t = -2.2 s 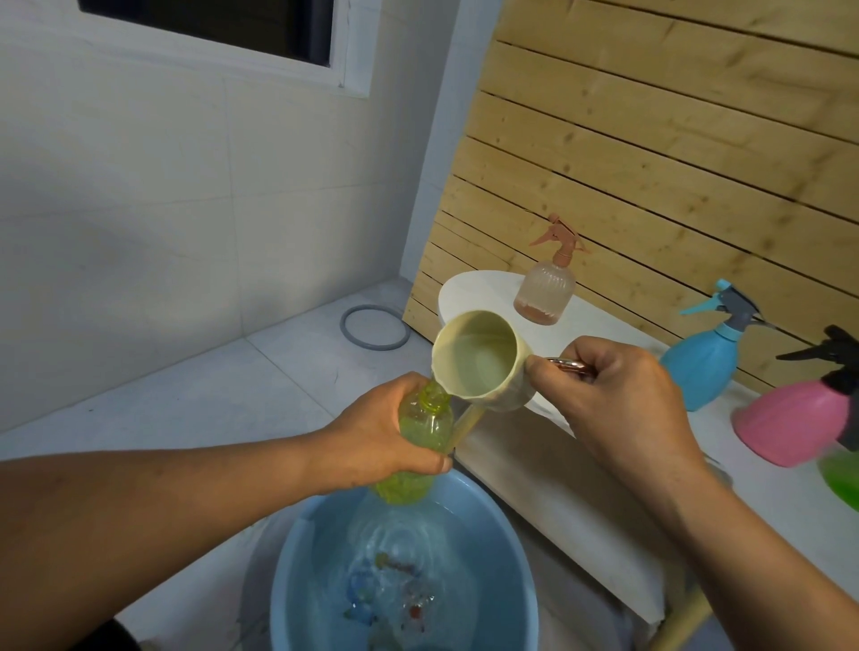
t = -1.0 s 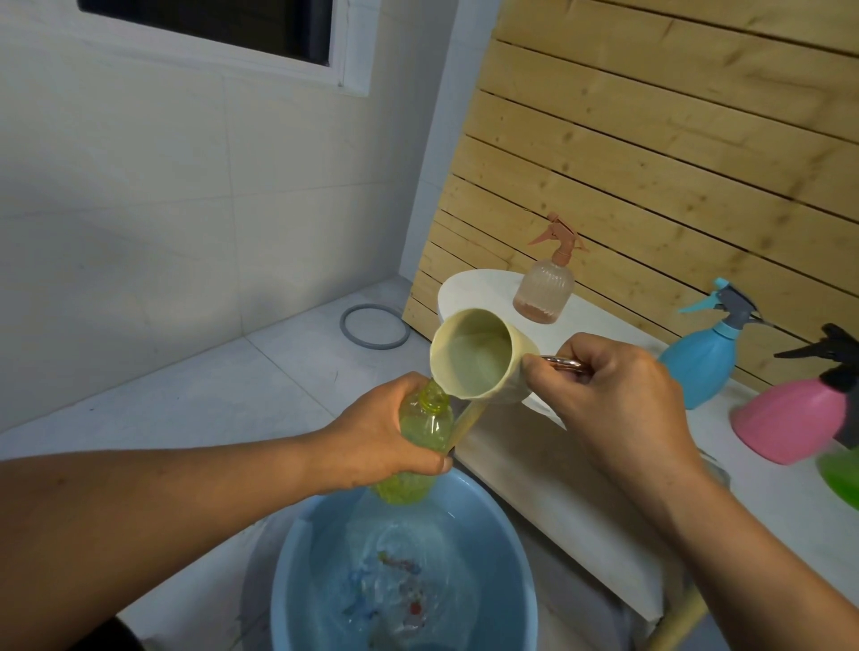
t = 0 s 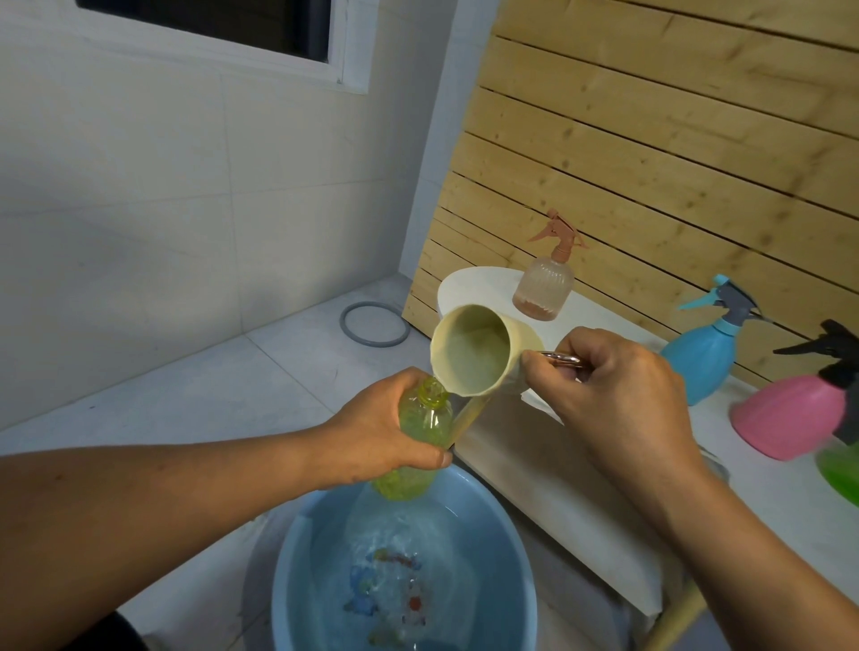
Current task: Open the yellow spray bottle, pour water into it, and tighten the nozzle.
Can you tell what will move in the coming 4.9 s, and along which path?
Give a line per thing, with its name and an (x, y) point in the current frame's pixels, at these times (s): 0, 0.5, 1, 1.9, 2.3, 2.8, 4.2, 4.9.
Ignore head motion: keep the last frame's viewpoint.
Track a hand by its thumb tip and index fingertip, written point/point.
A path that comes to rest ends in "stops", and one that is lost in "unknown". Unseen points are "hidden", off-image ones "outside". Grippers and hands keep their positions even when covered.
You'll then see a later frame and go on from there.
yellow translucent spray bottle body: (417, 442) (417, 443) (417, 445) (418, 446) (420, 447) (420, 449) (418, 442) (384, 484)
cream mug with metal ring handle: (483, 350) (484, 350) (483, 350) (488, 348) (487, 346) (488, 344) (479, 342) (460, 430)
left hand: (451, 457)/(446, 396) (453, 458)/(447, 395) (455, 459)/(448, 398) (455, 460)/(449, 399) (456, 463)/(451, 400) (457, 465)/(452, 401) (454, 453)/(447, 394) (417, 493)/(400, 442)
right hand: (535, 353)/(568, 390) (531, 354)/(574, 394) (527, 352)/(572, 395) (533, 354)/(567, 391) (528, 353)/(560, 387) (526, 355)/(558, 386) (521, 354)/(557, 392) (506, 429)/(515, 479)

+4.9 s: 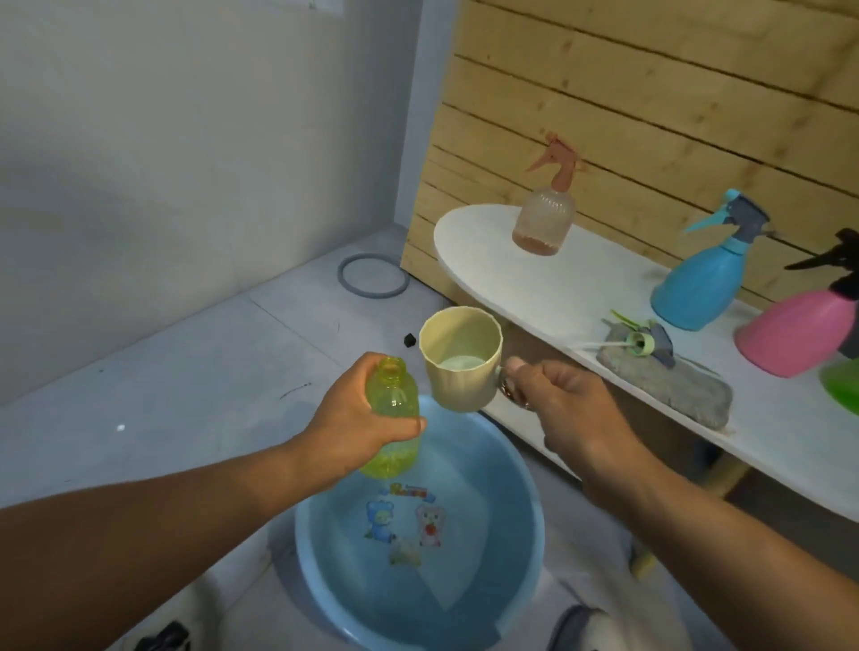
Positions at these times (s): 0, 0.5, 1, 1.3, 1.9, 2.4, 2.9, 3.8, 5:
yellow translucent spray bottle body: (391, 417) (382, 445) (377, 451) (370, 451) (390, 444) (392, 442) (395, 444) (397, 444) (405, 442)
cream mug with metal ring handle: (462, 358) (456, 486) (439, 495) (437, 448) (442, 388) (441, 378) (439, 377) (441, 371) (454, 375)
left hand: (423, 423)/(404, 376) (407, 454)/(390, 416) (401, 465)/(386, 424) (393, 461)/(378, 420) (415, 458)/(399, 409) (417, 455)/(400, 408) (423, 456)/(403, 407) (425, 454)/(405, 405) (431, 452)/(412, 407)
right hand: (509, 354)/(519, 402) (474, 495)/(466, 483) (463, 491)/(467, 516) (463, 453)/(485, 468) (487, 378)/(527, 418) (486, 368)/(520, 403) (484, 366)/(514, 402) (483, 364)/(511, 395) (496, 367)/(523, 403)

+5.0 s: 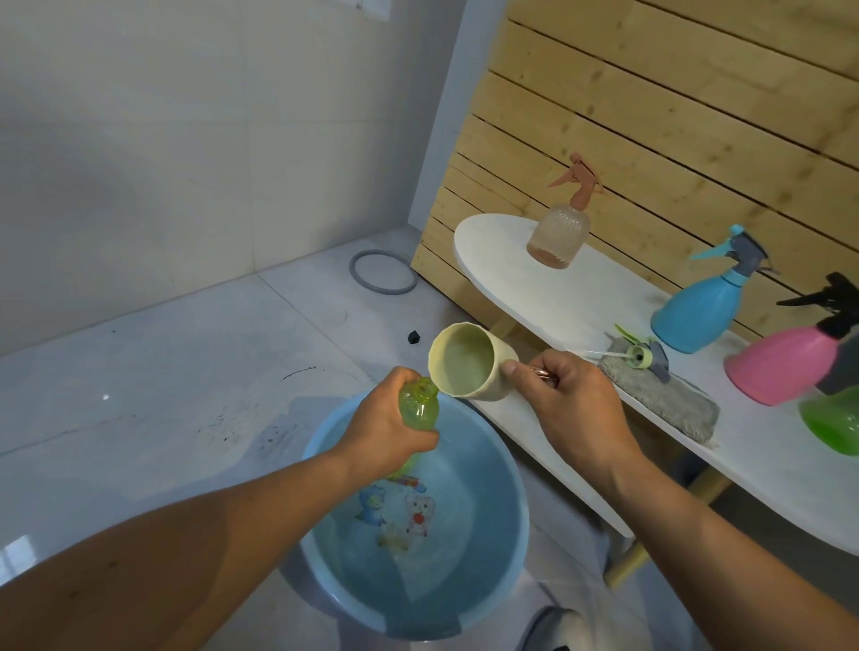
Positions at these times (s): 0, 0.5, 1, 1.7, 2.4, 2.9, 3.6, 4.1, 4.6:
yellow translucent spray bottle body: (415, 423) (417, 424) (418, 421) (420, 420) (421, 406) (428, 404) (481, 307) stops
cream mug with metal ring handle: (471, 362) (469, 355) (468, 350) (478, 348) (495, 379) (500, 354) (528, 207) (501, 238) (495, 239)
left hand: (438, 434)/(425, 391) (441, 435)/(428, 389) (446, 433)/(429, 384) (446, 430)/(431, 381) (449, 416)/(437, 365) (453, 415)/(443, 365) (509, 321)/(503, 265) (509, 325)/(502, 278) (511, 324)/(501, 278)
right hand: (511, 358)/(531, 394) (508, 353)/(523, 378) (506, 349)/(521, 369) (527, 340)/(533, 381) (511, 400)/(528, 408) (524, 404)/(533, 406) (583, 214)/(562, 236) (538, 242)/(530, 259) (533, 244)/(528, 264)

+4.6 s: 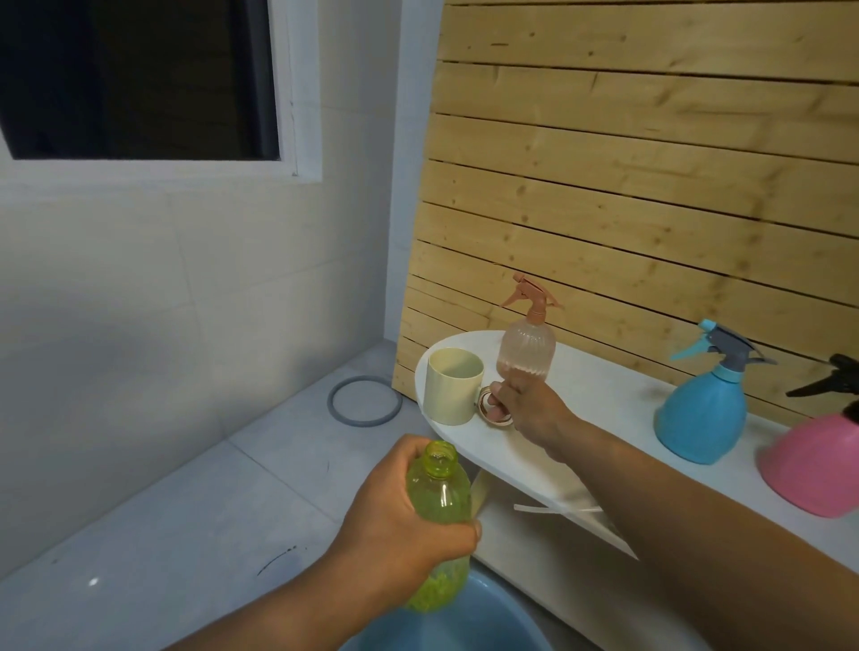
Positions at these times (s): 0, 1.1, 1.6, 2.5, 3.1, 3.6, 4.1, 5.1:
yellow translucent spray bottle body: (438, 525) (439, 509) (459, 511) (435, 561) (416, 587) (436, 560) (532, 441) (579, 432)
light green and gray spray nozzle: hidden hidden (657, 501) (656, 420) (762, 81) (506, 339) (576, 319) (615, 336)
left hand: (477, 537)/(453, 473) (472, 522)/(455, 456) (500, 521)/(473, 444) (481, 574)/(457, 489) (468, 596)/(441, 501) (481, 569)/(457, 488) (578, 441)/(554, 368) (614, 440)/(608, 375)
right hand: (495, 382)/(496, 403) (529, 360)/(528, 375) (628, 466)/(675, 504) (625, 402)/(632, 424) (661, 123)/(723, 135) (477, 357)/(526, 321) (548, 349)/(566, 320) (591, 368)/(627, 359)

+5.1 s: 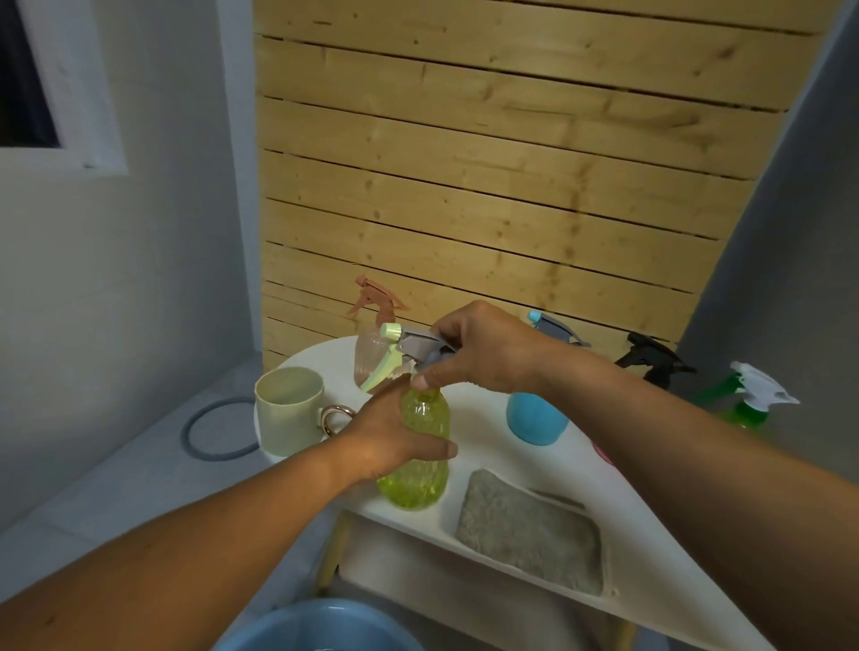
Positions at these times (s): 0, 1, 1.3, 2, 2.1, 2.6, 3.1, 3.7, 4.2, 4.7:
yellow translucent spray bottle body: (417, 447) (415, 452) (419, 452) (418, 453) (417, 455) (418, 454) (418, 453) (418, 454) (452, 344) (458, 364)
light green and gray spray nozzle: (419, 352) (420, 353) (421, 354) (425, 361) (424, 362) (427, 360) (425, 361) (422, 357) (456, 254) (463, 290)
left hand: (452, 448)/(442, 381) (433, 452)/(424, 386) (454, 453)/(419, 388) (443, 445)/(429, 382) (444, 445)/(428, 378) (445, 447)/(427, 386) (444, 447)/(428, 382) (446, 472)/(422, 408) (464, 353)/(455, 311) (469, 367)/(457, 327)
right hand: (414, 381)/(445, 369) (406, 388)/(444, 389) (398, 382)/(430, 378) (415, 388)/(423, 371) (417, 390)/(427, 381) (412, 394)/(432, 375) (414, 388)/(421, 373) (426, 359)/(429, 351) (454, 262)/(467, 258) (465, 295)/(472, 291)

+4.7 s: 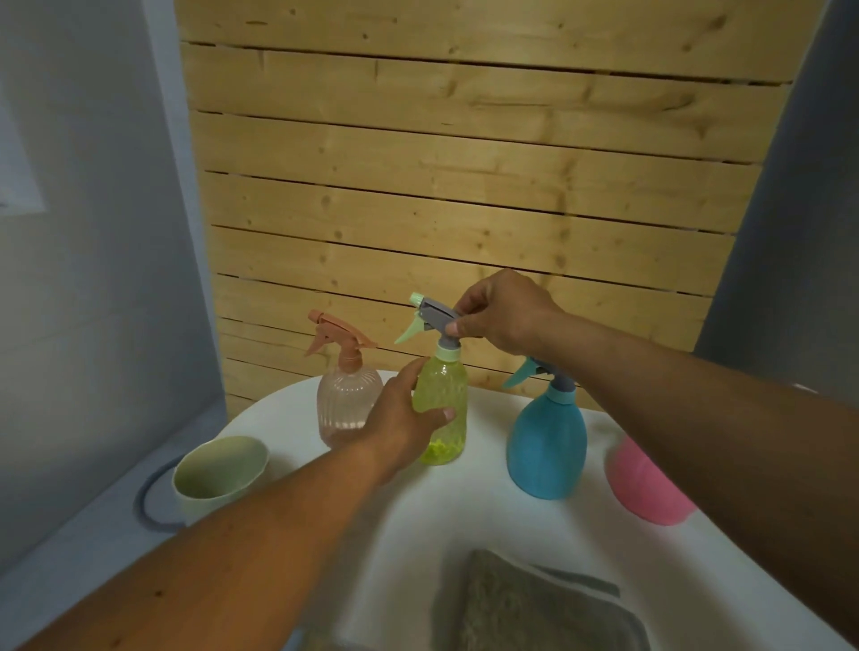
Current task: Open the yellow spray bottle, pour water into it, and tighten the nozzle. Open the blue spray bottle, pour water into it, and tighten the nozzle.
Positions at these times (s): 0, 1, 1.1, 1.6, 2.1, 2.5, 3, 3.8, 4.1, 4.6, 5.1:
blue spray bottle body: (548, 444) (548, 444) (548, 444) (545, 441) (463, 453) outside outside outside outside outside outside
blue and gray spray nozzle: (550, 373) (550, 373) (550, 373) (559, 351) (497, 263) (210, 624) outside outside outside outside (495, 633)
left hand: (456, 411)/(437, 361) (463, 413)/(442, 368) (463, 414)/(442, 369) (451, 413)/(410, 345) (506, 551)/(442, 368) outside/(222, 597) outside outside outside outside outside
right hand: (442, 324)/(450, 318) (447, 309)/(465, 318) (469, 310)/(497, 300) (544, 370)/(556, 355) (463, 289)/(488, 281) (244, 559)/(299, 533) outside outside outside outside (445, 556)/(458, 591)

